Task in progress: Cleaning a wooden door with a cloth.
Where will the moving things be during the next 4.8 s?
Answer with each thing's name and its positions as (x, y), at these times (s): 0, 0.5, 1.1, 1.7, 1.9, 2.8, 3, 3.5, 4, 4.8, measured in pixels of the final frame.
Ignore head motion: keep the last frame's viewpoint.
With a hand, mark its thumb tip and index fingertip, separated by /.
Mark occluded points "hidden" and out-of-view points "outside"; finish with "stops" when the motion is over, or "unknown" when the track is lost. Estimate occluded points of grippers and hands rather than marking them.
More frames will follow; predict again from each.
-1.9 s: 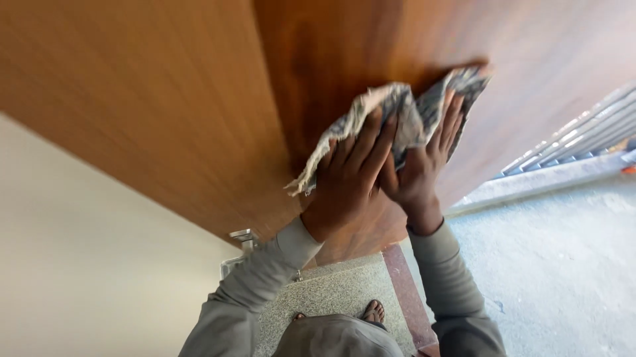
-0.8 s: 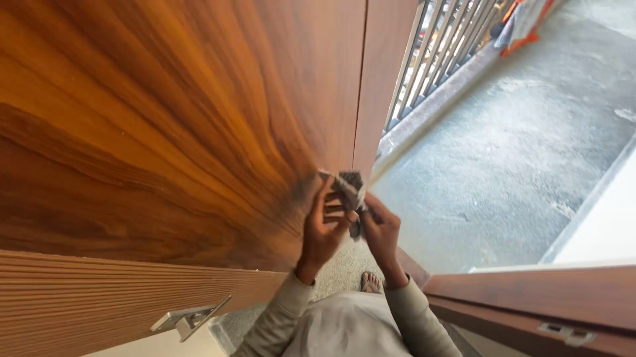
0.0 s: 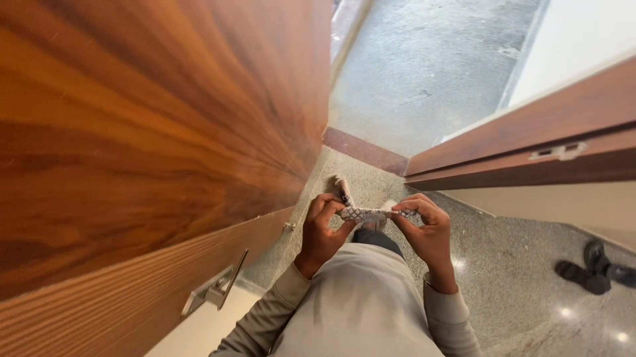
patterned cleaning cloth: (372, 214) (462, 226) (491, 218) (513, 198) (499, 207) (468, 211) (472, 205) (607, 151) outside outside
left hand: (356, 219)/(344, 211) (434, 222)/(420, 208) (481, 182)/(485, 176) (501, 152)/(500, 150) (484, 165)/(480, 167) unknown
right hand: (393, 214)/(397, 208) (496, 220)/(500, 216) (531, 233)/(526, 231) (546, 247)/(538, 243) (532, 243)/(520, 241) (490, 249)/(479, 258) (531, 241)/(521, 239) outside outside outside

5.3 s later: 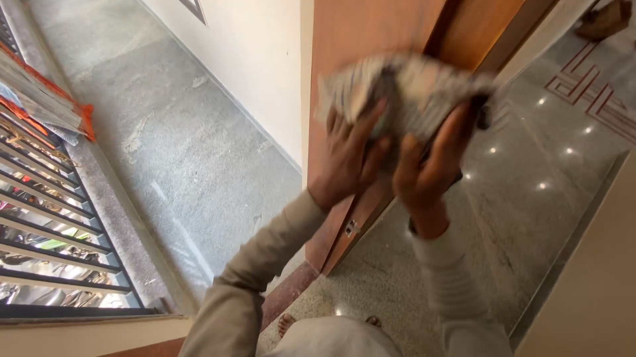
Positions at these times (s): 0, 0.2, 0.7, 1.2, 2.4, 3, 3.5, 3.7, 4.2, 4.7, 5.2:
patterned cleaning cloth: (402, 94) (402, 97) (408, 123) (407, 119) (367, 142) (351, 156) (353, 154) (353, 156) (361, 134) (354, 121) (357, 84)
left hand: (383, 144)/(379, 105) (386, 145)/(380, 109) (388, 155)/(396, 117) (397, 154)/(383, 108) (360, 185)/(349, 144) (337, 172)/(327, 133) (345, 168)/(336, 140) (342, 168)/(339, 147) (352, 159)/(352, 121) (342, 123)/(336, 84) (332, 96)/(319, 51)
right hand: (411, 143)/(459, 113) (402, 141)/(457, 115) (416, 153)/(466, 107) (424, 146)/(461, 99) (375, 165)/(421, 146) (352, 179)/(371, 156) (340, 176)/(376, 159) (339, 174)/(379, 165) (336, 150)/(382, 132) (325, 152)/(365, 130) (355, 122)/(374, 103)

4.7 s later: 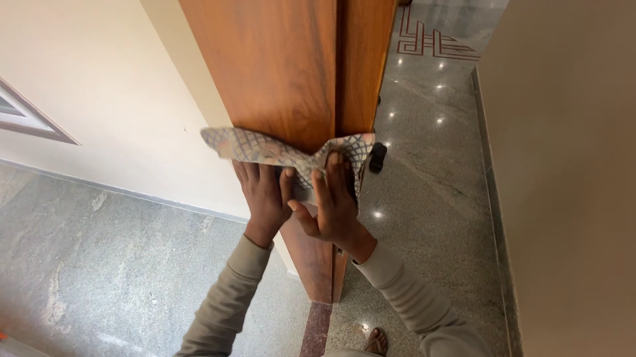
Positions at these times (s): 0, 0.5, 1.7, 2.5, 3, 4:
patterned cleaning cloth: (301, 161) (290, 132) (287, 146) (297, 157) (309, 139) (286, 139)
left hand: (290, 167)/(265, 138) (272, 152)/(238, 121) (291, 170)/(285, 143) (301, 175)/(292, 149) (309, 164)/(294, 138) (270, 151)/(263, 131)
right hand: (294, 201)/(320, 164) (307, 163)/(317, 141) (300, 177)/(299, 148) (309, 179)/(308, 153) (322, 167)/(325, 139) (282, 179)/(304, 143)

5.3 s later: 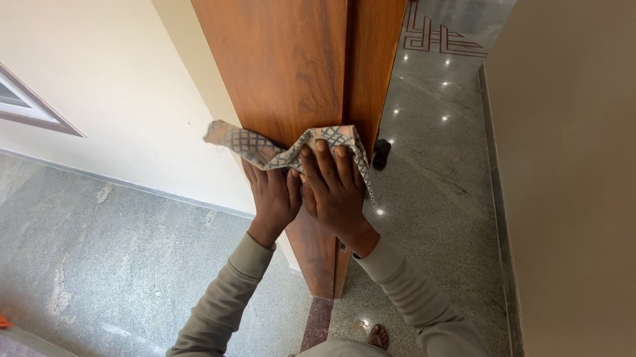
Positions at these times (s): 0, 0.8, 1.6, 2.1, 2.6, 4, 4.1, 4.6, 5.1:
patterned cleaning cloth: (293, 152) (300, 147) (295, 136) (298, 134) (295, 123) (302, 125) (299, 108) (303, 110) (304, 133)
left hand: (294, 166)/(274, 139) (289, 165)/(257, 136) (288, 156)/(271, 131) (286, 158)/(257, 127) (280, 152)/(248, 119) (296, 154)/(268, 121) (291, 143)/(261, 108) (291, 144)/(261, 109) (297, 161)/(272, 132)
right hand: (303, 171)/(305, 143) (300, 173)/(316, 142) (319, 160)/(311, 134) (315, 158)/(328, 146) (305, 166)/(324, 134) (307, 156)/(319, 121) (306, 152)/(319, 115) (305, 160)/(321, 122) (308, 171)/(323, 138)

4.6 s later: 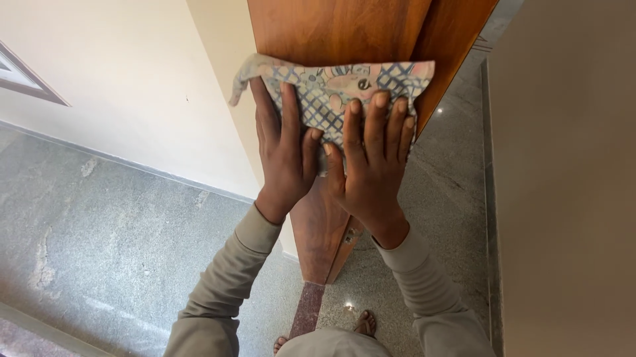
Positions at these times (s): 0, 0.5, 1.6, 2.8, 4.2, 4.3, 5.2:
patterned cleaning cloth: (333, 96) (330, 121) (363, 109) (402, 102) (357, 190) (353, 184) (293, 122)
left hand: (317, 132)/(287, 92) (319, 151)/(295, 117) (361, 146)/(345, 112) (422, 133)/(413, 89) (353, 224)/(346, 183) (350, 218)/(341, 174) (304, 154)/(288, 128)
right hand: (330, 150)/(352, 110) (330, 161)/(350, 127) (367, 151)/(390, 114) (425, 139)/(418, 98) (370, 213)/(403, 192) (359, 213)/(390, 198) unknown

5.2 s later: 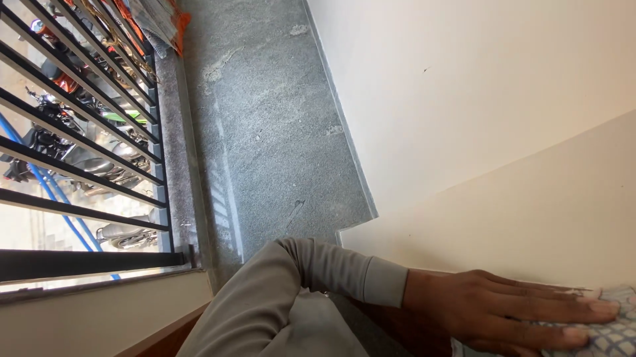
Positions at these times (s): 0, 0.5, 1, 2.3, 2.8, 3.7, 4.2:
patterned cleaning cloth: (591, 332) (555, 343) (552, 342) (368, 111) (318, 66) outside outside
left hand: (545, 355)/(585, 343) (501, 336)/(547, 326) (492, 307)/(546, 301) (367, 111)/(370, 118) (308, 63)/(311, 56) outside outside

